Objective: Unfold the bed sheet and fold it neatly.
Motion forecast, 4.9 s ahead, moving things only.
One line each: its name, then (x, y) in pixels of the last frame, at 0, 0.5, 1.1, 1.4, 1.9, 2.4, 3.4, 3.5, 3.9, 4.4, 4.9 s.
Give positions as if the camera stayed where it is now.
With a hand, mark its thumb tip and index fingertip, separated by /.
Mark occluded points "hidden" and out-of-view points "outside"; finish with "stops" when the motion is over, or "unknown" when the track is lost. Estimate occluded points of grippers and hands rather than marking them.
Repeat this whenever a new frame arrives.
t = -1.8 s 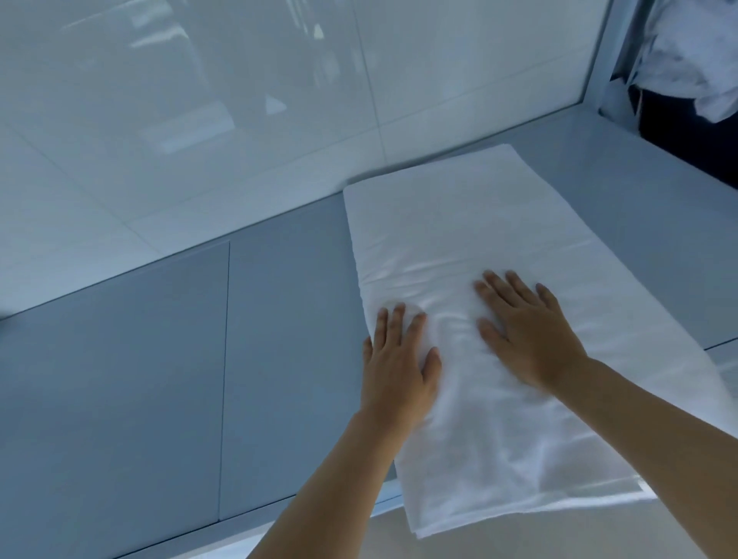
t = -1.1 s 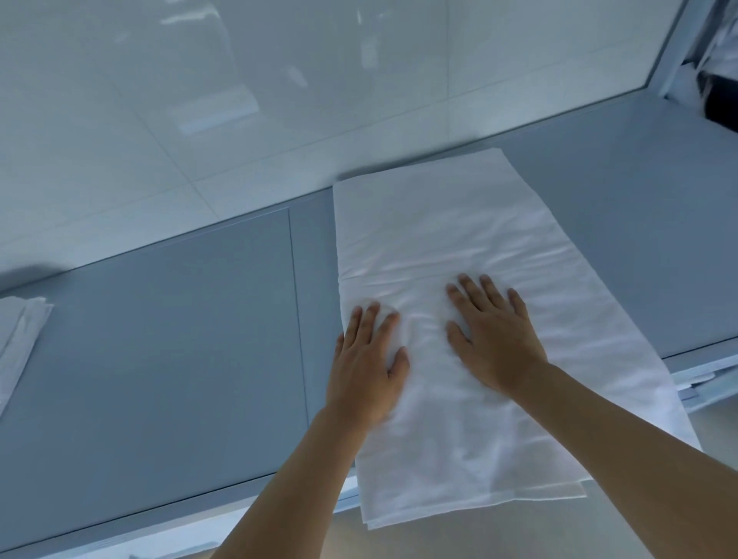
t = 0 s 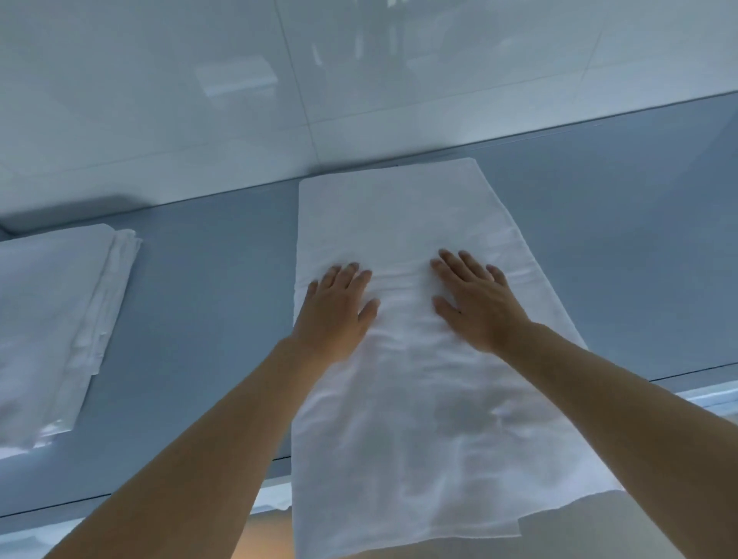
white bed sheet: (421, 340) (426, 344) (431, 371) (432, 373) (427, 373) (429, 379) (429, 328) (430, 326) (425, 322) (409, 309) (381, 327)
left hand: (371, 300)/(365, 269) (373, 305)/(357, 269) (387, 406)/(365, 355) (398, 467)/(371, 402) (377, 495)/(369, 396) (334, 508)/(351, 454) (404, 452)/(385, 405) (395, 392)/(380, 364) (383, 342)/(361, 306) (359, 318)/(348, 281) (323, 320)/(331, 282)
right hand: (438, 297)/(438, 259) (448, 293)/(447, 255) (482, 389)/(476, 336) (492, 448)/(491, 376) (505, 454)/(479, 356) (562, 450)/(519, 412) (539, 400)/(504, 365) (505, 354)/(488, 330) (434, 320)/(433, 280) (412, 305)/(422, 269) (378, 324)/(406, 289)

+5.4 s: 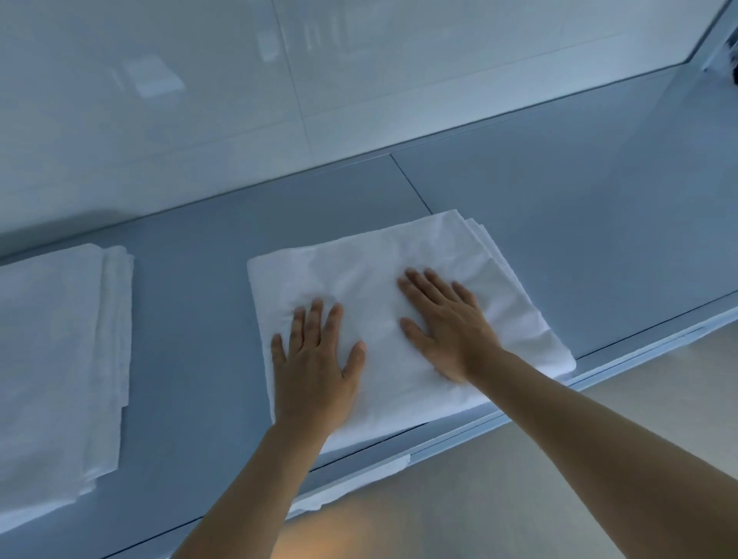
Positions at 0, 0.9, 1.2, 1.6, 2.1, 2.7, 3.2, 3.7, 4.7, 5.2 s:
white bed sheet: (398, 323) (380, 331) (374, 324) (377, 328) (378, 330) (251, 350) outside outside (110, 411) (322, 372)
folded white bed sheets: (55, 378) (55, 378) (55, 378) (55, 378) (55, 378) (55, 378) (55, 378) (55, 378) (211, 542) (367, 521)
left hand: (355, 343)/(335, 306) (314, 305)/(289, 280) (316, 338)/(271, 323) (362, 391)/(294, 384) (335, 331)/(273, 343) (183, 336)/(140, 318) outside outside (26, 471)/outside (259, 419)/(206, 394)
right hand: (405, 317)/(404, 276) (376, 332)/(388, 291) (383, 323)/(369, 281) (395, 320)/(370, 279) (421, 299)/(458, 260) (319, 315)/(358, 267) outside outside/(73, 318) (176, 403)/(239, 341) (393, 375)/(441, 325)

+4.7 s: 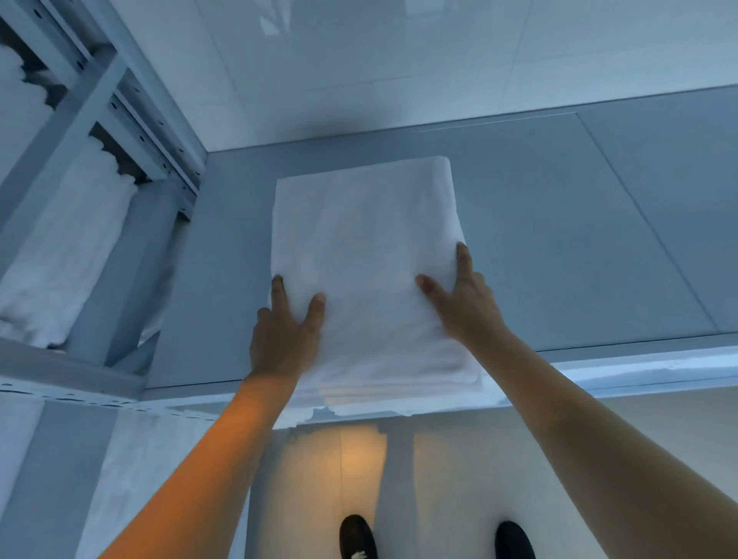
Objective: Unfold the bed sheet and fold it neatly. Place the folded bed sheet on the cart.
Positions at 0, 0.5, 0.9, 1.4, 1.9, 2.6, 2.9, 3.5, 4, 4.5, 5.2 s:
white bed sheet: (369, 271) (538, 280) (537, 286) (597, 337) outside hidden hidden hidden hidden hidden hidden
folded white bed sheets: (381, 394) (493, 413) (473, 417) hidden hidden hidden hidden hidden hidden hidden hidden
left hand: (317, 295)/(277, 276) (488, 301)/(437, 276) (507, 269)/(442, 275) (559, 330)/(500, 304) outside unknown
right hand: (423, 275)/(463, 243) (606, 293)/(642, 268) (599, 275)/(634, 261) (673, 362)/(717, 335) outside unknown

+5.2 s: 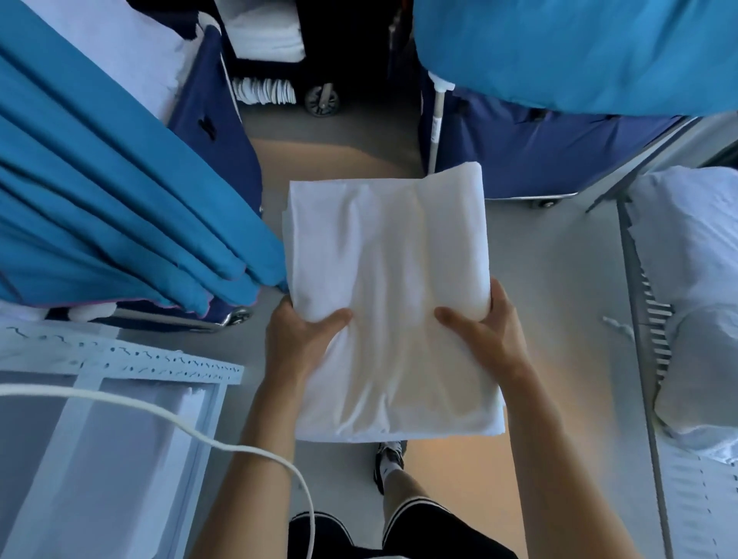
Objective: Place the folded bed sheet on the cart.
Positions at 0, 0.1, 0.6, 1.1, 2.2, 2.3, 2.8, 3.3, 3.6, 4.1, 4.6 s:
white bed sheet: (394, 305) (391, 284) (336, 173) (280, 95) outside outside outside outside outside (263, 19) (264, 20)
left hand: (350, 310)/(315, 292) (349, 286)/(313, 269) (298, 177)/(264, 174) (249, 96)/(227, 103) outside/(252, 1) outside outside/(250, 0) outside outside/(219, 5) (248, 23)/(230, 18) (249, 16)/(235, 14)
right hand: (438, 311)/(465, 278) (436, 286)/(462, 254) (377, 167)/(403, 134) (312, 89)/(332, 64) outside outside outside outside outside (281, 24)/(287, 11) (280, 18)/(286, 8)

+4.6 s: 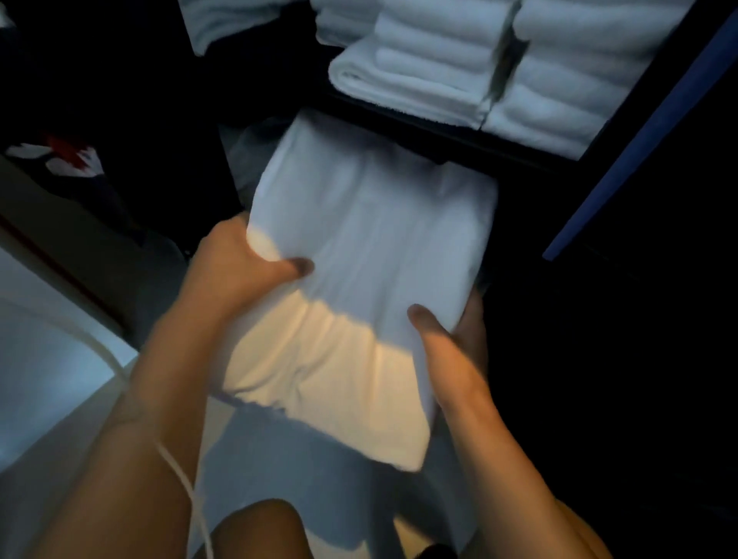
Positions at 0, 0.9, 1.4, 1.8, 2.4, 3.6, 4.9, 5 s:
white bed sheet: (357, 288) (268, 359) (272, 340) (331, 271) (360, 246) (357, 240) (376, 212) (377, 213)
left hand: (312, 264)/(276, 232) (223, 359)/(170, 344) (220, 335)/(169, 299) (291, 250)/(249, 222) (341, 204)/(305, 175) (308, 251)/(272, 214) (358, 211)/(363, 186) (349, 212)/(356, 186)
right hand: (414, 310)/(448, 273) (329, 350)/(340, 312) (339, 337)/(358, 287) (400, 264)/(420, 230) (421, 237)/(452, 232) (375, 285)/(440, 264) (377, 248)/(392, 213) (366, 265)/(388, 213)

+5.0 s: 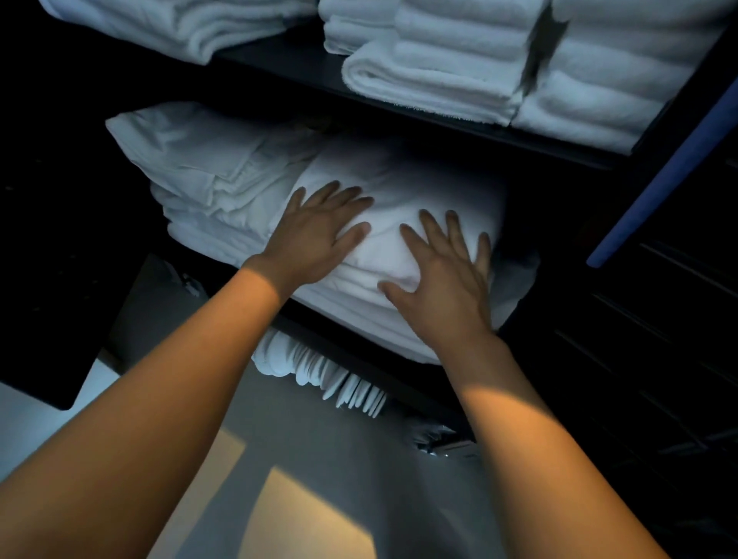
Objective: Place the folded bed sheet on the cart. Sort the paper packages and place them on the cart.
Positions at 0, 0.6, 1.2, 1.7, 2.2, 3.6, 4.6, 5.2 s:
left hand: (363, 224)/(369, 198) (331, 287)/(358, 209) (327, 240)/(352, 193) (302, 285)/(311, 207) (228, 349)/(194, 272) unknown
right hand: (383, 280)/(405, 224) (404, 303)/(427, 227) (390, 288)/(398, 225) (370, 284)/(387, 221) (262, 350)/(276, 282) unknown

